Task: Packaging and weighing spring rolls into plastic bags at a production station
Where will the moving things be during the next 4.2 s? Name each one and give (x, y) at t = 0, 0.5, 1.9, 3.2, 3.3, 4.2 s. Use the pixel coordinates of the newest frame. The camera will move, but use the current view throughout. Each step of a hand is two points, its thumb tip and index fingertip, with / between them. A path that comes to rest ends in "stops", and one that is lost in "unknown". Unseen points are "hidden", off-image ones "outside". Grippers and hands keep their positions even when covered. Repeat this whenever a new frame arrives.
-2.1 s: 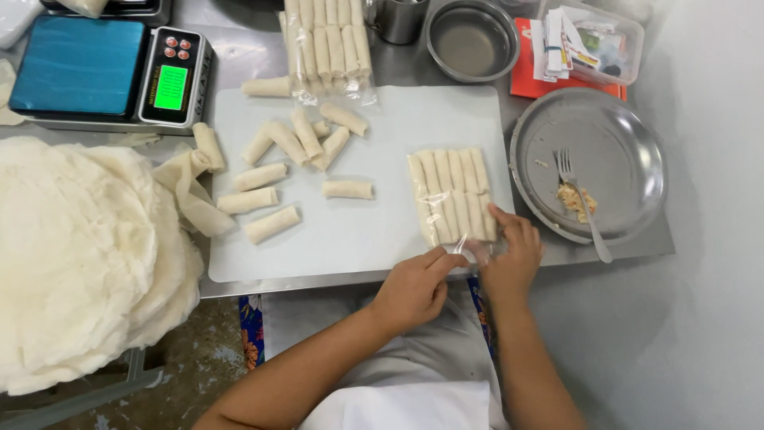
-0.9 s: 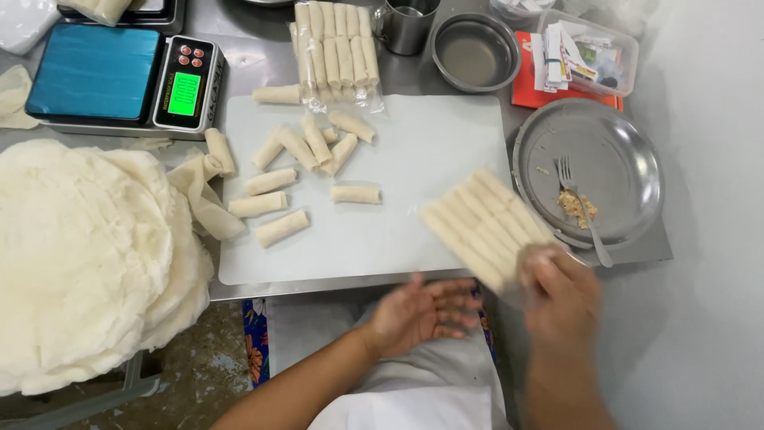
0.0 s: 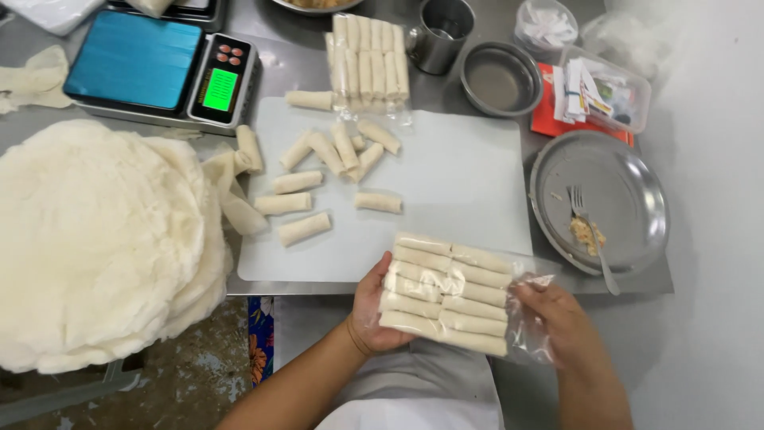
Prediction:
clear bag of spring rolls: (448, 295) (420, 93) (368, 55) stops
bunch of spring rolls: hidden hidden (350, 179) (335, 210) (331, 219) (342, 216)
left hand: (390, 254)/(447, 264) (347, 251)/(356, 233) (336, 168)/(344, 143) (355, 211)/(335, 181) (341, 212)/(322, 189) (369, 224)/(338, 190)
right hand: (518, 287)/(507, 299) (505, 77)/(508, 83) (361, 195)/(370, 151) (358, 216)/(361, 196) (359, 208)/(359, 208) (373, 241)/(374, 200)

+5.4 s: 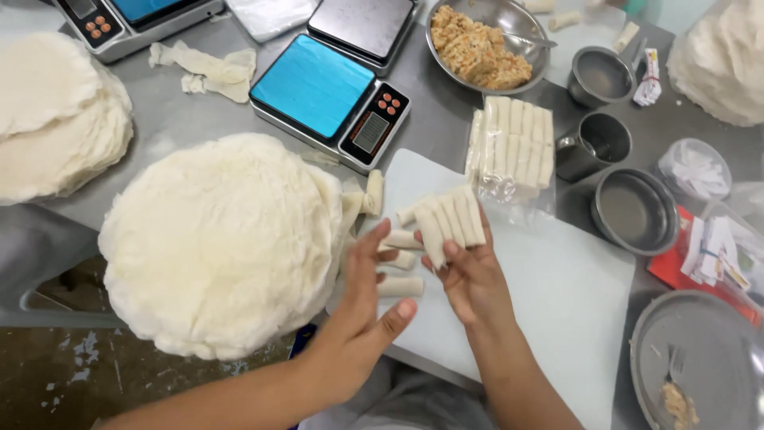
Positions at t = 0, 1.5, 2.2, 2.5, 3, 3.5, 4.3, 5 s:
clear plastic bag for spring rolls: hidden outside (488, 280) (465, 279) (472, 307) (474, 288) (480, 291) (496, 315)
bunch of spring rolls: (451, 223) (416, 230) (536, 235) (599, 332) (572, 375) (492, 402) (543, 366) (501, 344)
left hand: (409, 298)/(388, 225) (297, 1)/outside (463, 283)/(465, 252) (482, 350)/(489, 323) (473, 368)/(475, 347) (475, 357)/(500, 337) (469, 361)/(514, 324) (491, 399)/(550, 385)
right hand: (445, 245)/(470, 201) (412, 255)/(440, 210) (511, 254)/(569, 221) (584, 348)/(644, 324) (565, 400)/(607, 359) outside/(496, 359) (530, 386)/(574, 356) (497, 386)/(537, 343)

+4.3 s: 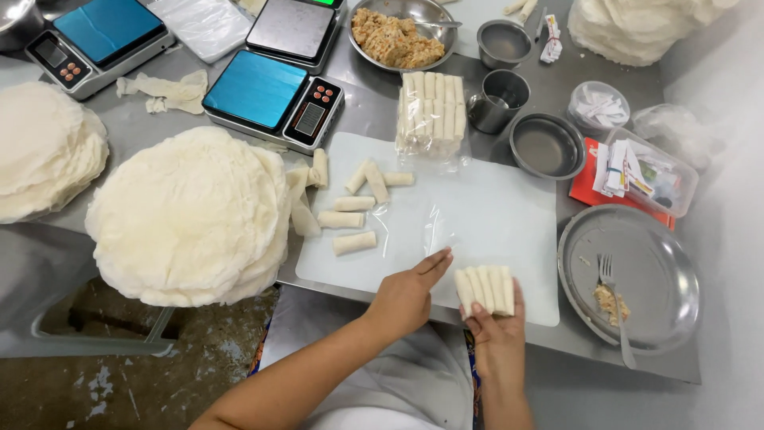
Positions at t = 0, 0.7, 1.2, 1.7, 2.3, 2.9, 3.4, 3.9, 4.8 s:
clear plastic bag for spring rolls: (418, 233) (439, 251) (482, 285) (404, 287) (333, 225) (410, 261) (418, 250) (421, 230) (376, 234)
bunch of spring rolls: (485, 290) (449, 277) (477, 264) (391, 289) (323, 243) (400, 269) (413, 263) (424, 231) (382, 243)
single spring roll: (376, 182) (376, 182) (376, 182) (376, 182) (429, 183) (453, 263) (434, 243) hidden hidden
left hand: (418, 295)/(451, 256) (442, 324)/(488, 301) (455, 373)/(512, 373) (382, 282)/(407, 275) (311, 234)/(336, 219) (389, 246)/(418, 239) (416, 230)/(446, 251) (435, 263)/(440, 222) (353, 194)/(352, 170)
right hand: (473, 306)/(512, 278) (449, 315)/(480, 274) (461, 286)/(525, 257) (428, 321)/(423, 268) (441, 196)/(441, 185) (464, 283)/(466, 261) (451, 268)/(450, 255) (480, 293)/(474, 254) (392, 185)/(395, 170)

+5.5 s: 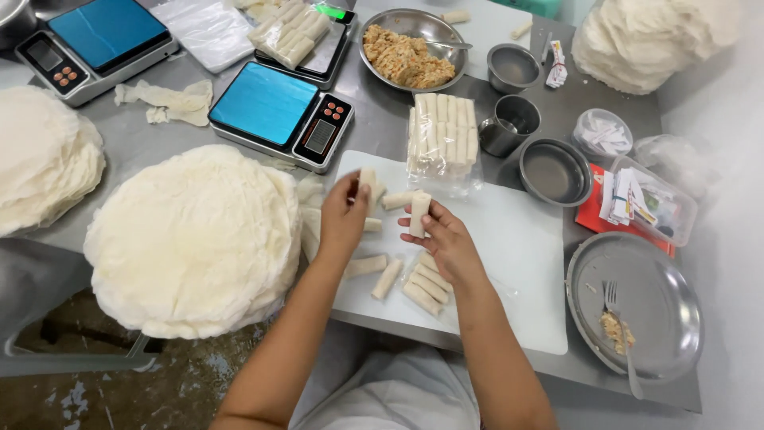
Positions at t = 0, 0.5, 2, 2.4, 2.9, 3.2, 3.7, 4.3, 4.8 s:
bunch of spring rolls: (419, 214) (360, 235) (358, 245) (366, 237) (346, 246) (350, 246) (372, 247) (368, 245) (373, 255)
left hand: (366, 185)/(362, 172) (365, 225)/(369, 214) (369, 240)/(363, 220) (370, 235)/(360, 213) (366, 237)/(344, 211) (372, 241)/(352, 214) (381, 243)/(367, 218) (384, 248)/(353, 216) (386, 258)/(362, 225)
right hand: (422, 219)/(415, 200) (392, 213)/(379, 209) (397, 224)/(393, 223) (384, 238)/(391, 215) (390, 289)/(386, 280) (399, 255)/(416, 245) (385, 260)/(397, 232) (387, 257)/(399, 228) (401, 268)/(411, 239)

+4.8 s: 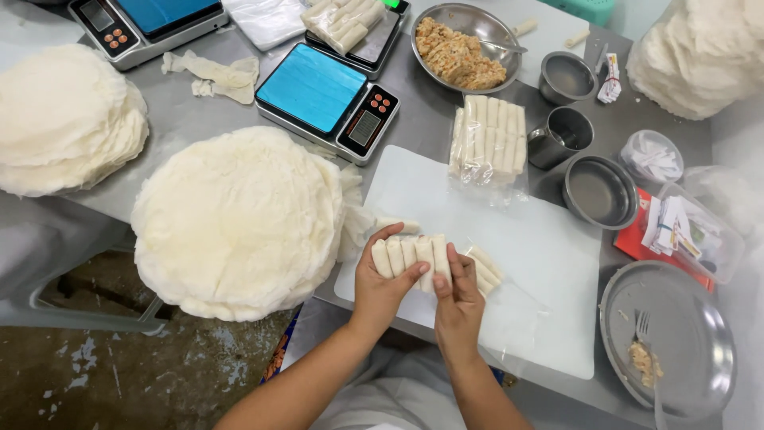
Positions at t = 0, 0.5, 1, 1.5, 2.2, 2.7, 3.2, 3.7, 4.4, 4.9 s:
bunch of spring rolls: (481, 272) (481, 272) (481, 272) (481, 272) (481, 272) (481, 272) (481, 272) (481, 272) (505, 266) (498, 266)
bunch of spring rolls: (411, 259) (382, 281) (395, 267) (459, 302) (588, 344) (507, 352) (508, 349) (505, 348) (496, 305) (488, 307)
left hand: (426, 265)/(403, 228) (398, 282)/(376, 250) (403, 265)/(380, 235) (448, 288)/(452, 274) (489, 363)/(501, 328) (501, 335)/(506, 332) (497, 344)/(497, 342) (500, 351)/(503, 349) (503, 358)/(505, 357) (478, 362)/(487, 359)
right hand: (437, 276)/(450, 247) (412, 296)/(402, 264) (433, 264)/(440, 242) (472, 326)/(503, 298) (580, 377)/(623, 327) (506, 371)/(532, 345) (506, 370)/(533, 346) (498, 372)/(524, 338) (493, 335)/(527, 309) (521, 327)/(539, 327)

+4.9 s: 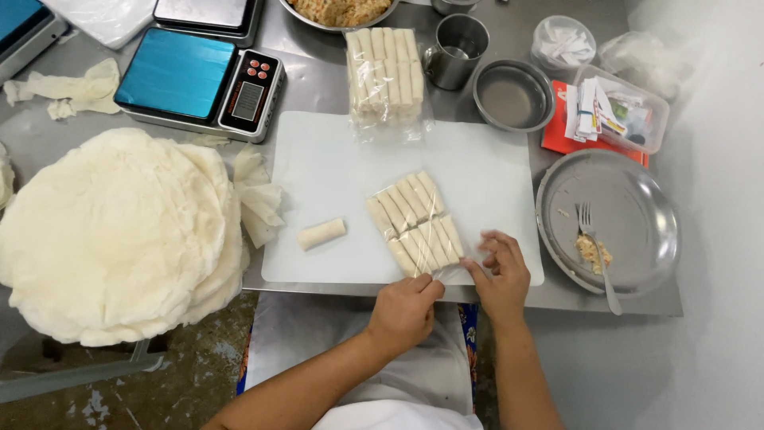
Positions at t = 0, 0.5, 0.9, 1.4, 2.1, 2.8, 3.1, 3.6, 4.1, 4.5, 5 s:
clear plastic bag for spring rolls: (414, 226) (419, 224) (419, 232) (416, 230) (414, 232) (414, 232) (445, 249) (174, 67) (183, 78) (183, 78) (328, 131)
left hand: (428, 302)/(434, 297) (447, 270)/(449, 267) (410, 307)/(433, 294) (412, 313)/(437, 308) (413, 316)/(434, 299) (409, 319)/(429, 304) (343, 251)/(346, 226) (343, 253)/(343, 233) (344, 254)/(349, 238) (343, 255)/(349, 242) (340, 252)/(328, 216)
right hand: (462, 255)/(479, 250) (471, 279)/(471, 284) (428, 278)/(462, 238) (434, 269)/(460, 244) (430, 287)/(451, 269) (428, 284)/(455, 239) (488, 227)/(482, 234) (212, 43)/(200, 48) (299, 66)/(301, 72) (258, 41)/(261, 102) (330, 53)/(331, 84)

